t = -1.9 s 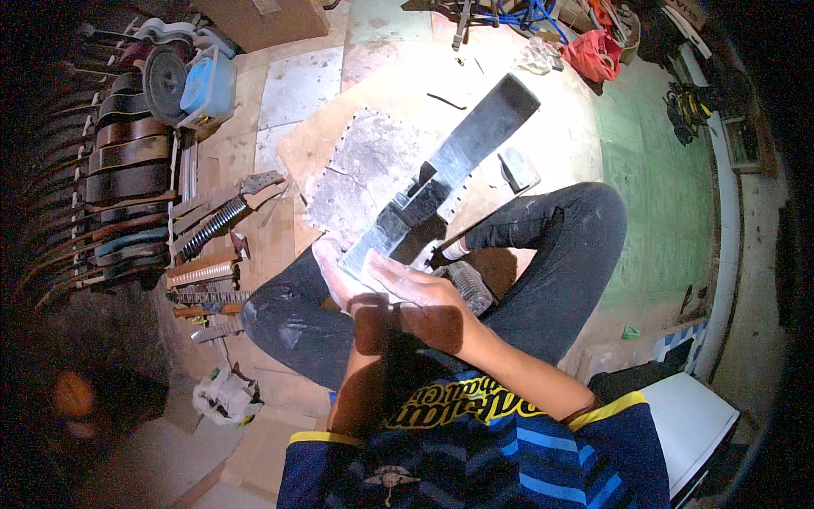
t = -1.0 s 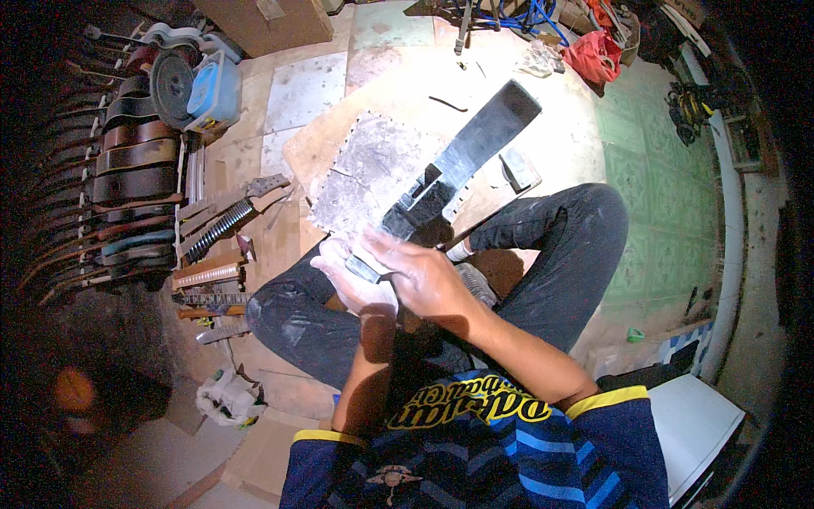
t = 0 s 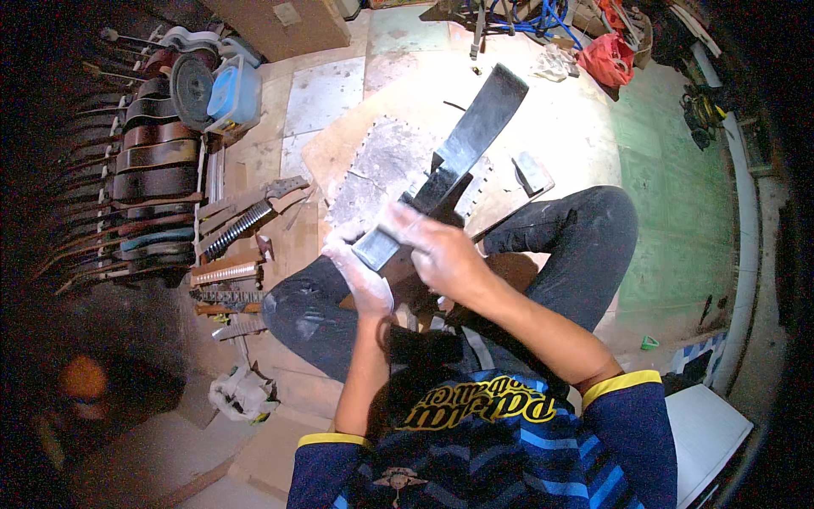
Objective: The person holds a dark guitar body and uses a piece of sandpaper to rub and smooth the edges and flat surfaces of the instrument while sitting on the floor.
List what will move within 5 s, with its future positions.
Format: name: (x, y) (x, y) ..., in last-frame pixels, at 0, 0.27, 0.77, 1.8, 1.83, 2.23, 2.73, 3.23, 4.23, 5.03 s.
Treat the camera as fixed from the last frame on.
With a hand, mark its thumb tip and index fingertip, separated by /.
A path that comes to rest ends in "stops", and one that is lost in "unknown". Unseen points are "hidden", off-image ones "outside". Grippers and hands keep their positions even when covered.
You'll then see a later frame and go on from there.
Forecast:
dark guitar body: (441, 178) (433, 169) (425, 173) (431, 172) (433, 173) (434, 169) (440, 166) (443, 174) (452, 178) (444, 178)
folded piece of sandpaper: (392, 224) (386, 228) (379, 232) (385, 233) (384, 233) (384, 229) (395, 228) (402, 230) (412, 249) (407, 250)
left hand: (320, 248)/(356, 229) (361, 242)/(348, 234) (356, 248)/(340, 227) (369, 252)/(356, 227) (372, 251)/(356, 226) (358, 243)/(355, 224) (364, 245)/(371, 230) (405, 258)/(381, 233) (412, 262)/(389, 231) (405, 261)/(385, 236)
right hand: (424, 253)/(388, 214) (425, 255)/(387, 221) (413, 255)/(381, 222) (420, 255)/(387, 222) (421, 255)/(387, 223) (420, 250)/(385, 222) (429, 249)/(392, 217) (433, 254)/(398, 219) (447, 265)/(405, 234) (433, 272)/(409, 223)

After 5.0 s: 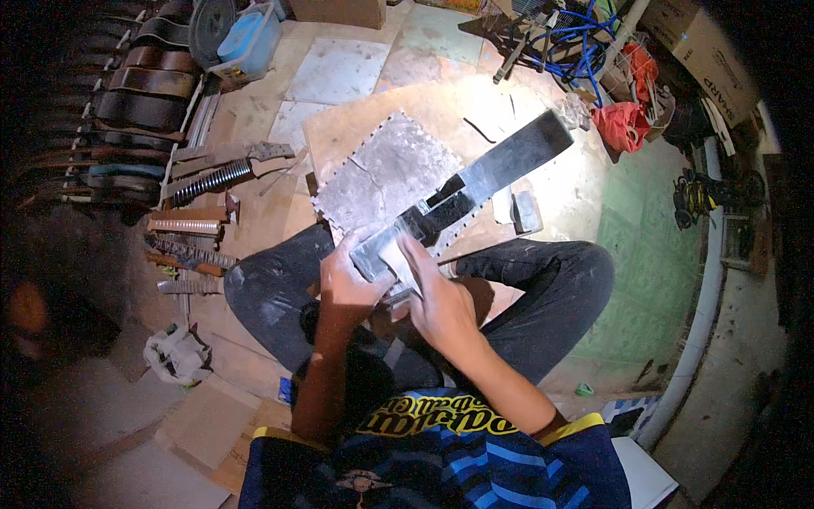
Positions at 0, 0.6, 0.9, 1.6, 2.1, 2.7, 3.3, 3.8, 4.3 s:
dark guitar body: (455, 200) (457, 209) (460, 208) (460, 204) (459, 204) (452, 200) (437, 192) stops
folded piece of sandpaper: (398, 261) (402, 275) (402, 274) (384, 246) (387, 249) (382, 245) (446, 277) (441, 281) (436, 284)
left hand: (394, 271)/(378, 240) (389, 270)/(374, 235) (392, 272)/(375, 236) (392, 271)/(377, 238) (395, 268)/(377, 235) (392, 270)/(373, 235) (377, 255)/(361, 220) (369, 267)/(374, 239) (375, 264)/(377, 245)
right hand: (418, 288)/(408, 235) (419, 297)/(414, 241) (414, 291)/(411, 235) (413, 288)/(409, 229) (411, 280)/(408, 226) (397, 280)/(404, 223) (457, 303)/(447, 265) (446, 299)/(437, 270) (439, 299)/(432, 273)

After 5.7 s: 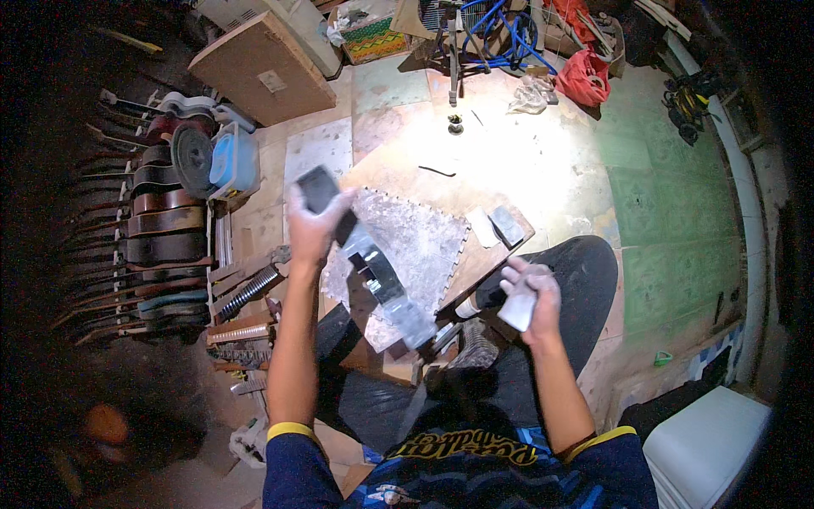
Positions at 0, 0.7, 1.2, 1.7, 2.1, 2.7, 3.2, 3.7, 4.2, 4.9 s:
dark guitar body: (370, 265) (379, 270) (362, 280) (379, 285) (375, 278) (375, 288) (373, 288) (372, 286) stops
folded piece of sandpaper: (516, 309) (433, 281) (414, 259) (414, 271) (414, 270) (417, 280) (419, 279) (416, 278) (413, 270) (417, 262)
left hand: (350, 196)/(329, 187) (307, 274)/(299, 275) (307, 302)/(269, 308) (388, 286)/(375, 266) (372, 279)/(370, 261) (376, 283)/(376, 258) (375, 278)/(374, 257) (374, 281)/(370, 260) (373, 272)/(372, 258) (375, 267)/(376, 252)
right hand: (524, 277)/(521, 267) (436, 304)/(427, 270) (424, 293)/(414, 253) (425, 298)/(410, 261) (422, 303)/(404, 259) (430, 306)/(409, 269) (424, 304)/(404, 266) (424, 308)/(406, 265) (425, 296)/(407, 263) (431, 289)/(414, 256)

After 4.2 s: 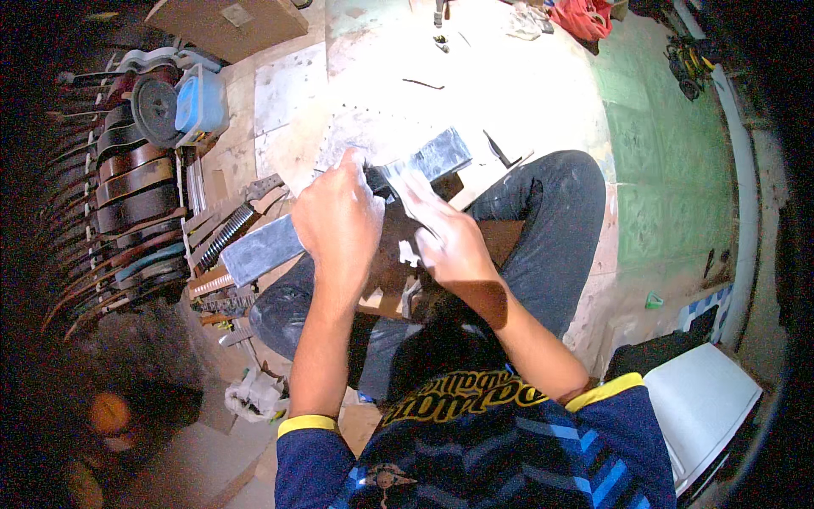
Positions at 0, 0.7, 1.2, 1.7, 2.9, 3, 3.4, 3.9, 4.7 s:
dark guitar body: (352, 201) (355, 201) (364, 202) (372, 190) (372, 195) (374, 197) (373, 199) (375, 205) (371, 210)
folded piece of sandpaper: (404, 187) (409, 178) (427, 180) (441, 164) (433, 150) (438, 169) (429, 151) (439, 169) (431, 193)
left hand: (357, 193)/(354, 176) (359, 186)/(358, 168) (370, 180)/(369, 158) (383, 171)/(380, 153) (385, 171)/(380, 160) (384, 172)/(381, 162) (383, 172)/(379, 160) (385, 176)/(380, 164) (376, 182)/(374, 166)
right hand: (420, 218)/(398, 178) (426, 210)/(405, 171) (447, 213)/(426, 171) (458, 205)/(433, 152) (456, 200)/(430, 146) (456, 205)/(428, 151) (451, 200)/(425, 147) (453, 203)/(428, 149) (455, 225)/(425, 176)

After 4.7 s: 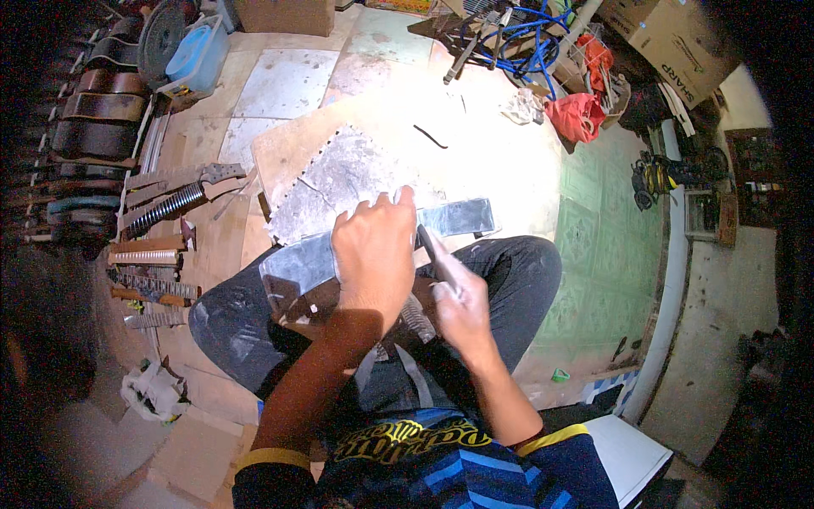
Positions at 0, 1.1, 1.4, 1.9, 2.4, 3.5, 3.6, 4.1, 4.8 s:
dark guitar body: (378, 244) (370, 244) (366, 241) (368, 244) (363, 236) (363, 239) (362, 237) (369, 241) (365, 243)
folded piece of sandpaper: (431, 244) (433, 221) (462, 235) (415, 247) (412, 237) (411, 237) (421, 239) (421, 232) (474, 213)
left hand: (392, 219)/(395, 203) (379, 224)/(386, 209) (377, 220)/(381, 211) (375, 226)/(380, 211) (368, 224)/(375, 204) (373, 233)/(377, 209) (371, 233)/(375, 210) (380, 219)/(382, 211) (393, 216)/(396, 201)
right hand: (442, 278)/(433, 228) (427, 271)/(425, 221) (463, 283)/(456, 236) (409, 281)/(426, 222) (402, 272)/(424, 215) (426, 286)/(418, 226) (436, 289)/(423, 231) (418, 281)/(419, 228) (493, 251)/(484, 211)

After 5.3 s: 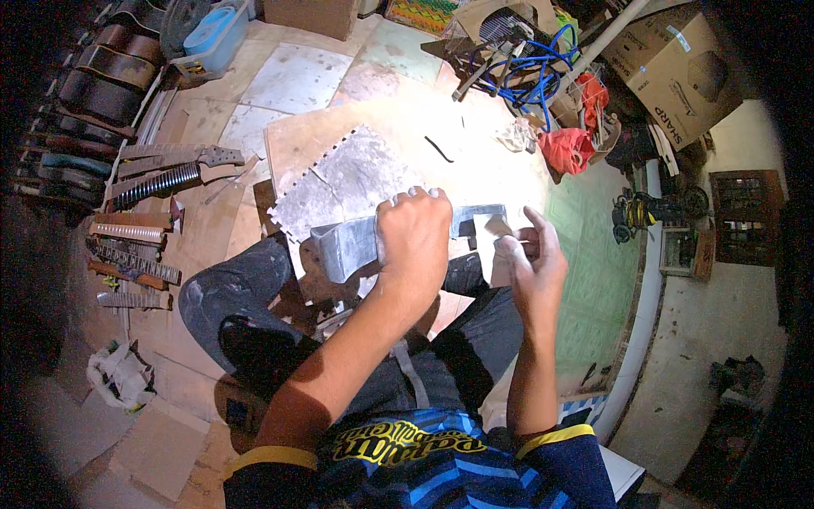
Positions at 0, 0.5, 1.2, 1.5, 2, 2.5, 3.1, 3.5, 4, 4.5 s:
dark guitar body: (401, 238) (402, 251) (401, 257) (403, 257) (400, 260) (400, 261) (399, 253) (402, 259) (398, 236) (393, 235)
folded piece of sandpaper: (495, 244) (452, 251) (452, 251) (441, 262) (442, 264) (443, 262) (450, 251) (452, 250) (452, 285) (432, 237)
left hand: (424, 212)/(426, 208) (422, 235)/(423, 223) (421, 242)/(421, 235) (420, 245)/(421, 235) (419, 250)/(419, 244) (419, 246)/(418, 240) (419, 242)/(417, 237) (418, 248)/(417, 242) (406, 221)/(408, 210) (397, 225)/(403, 202)
right hand: (510, 239)/(520, 223) (458, 244)/(468, 248) (448, 246)/(455, 263) (439, 255)/(449, 269) (443, 254)/(452, 275) (443, 252)/(453, 276) (446, 244)/(459, 268) (450, 246)/(463, 266) (457, 294)/(444, 269) (423, 279)/(431, 232)

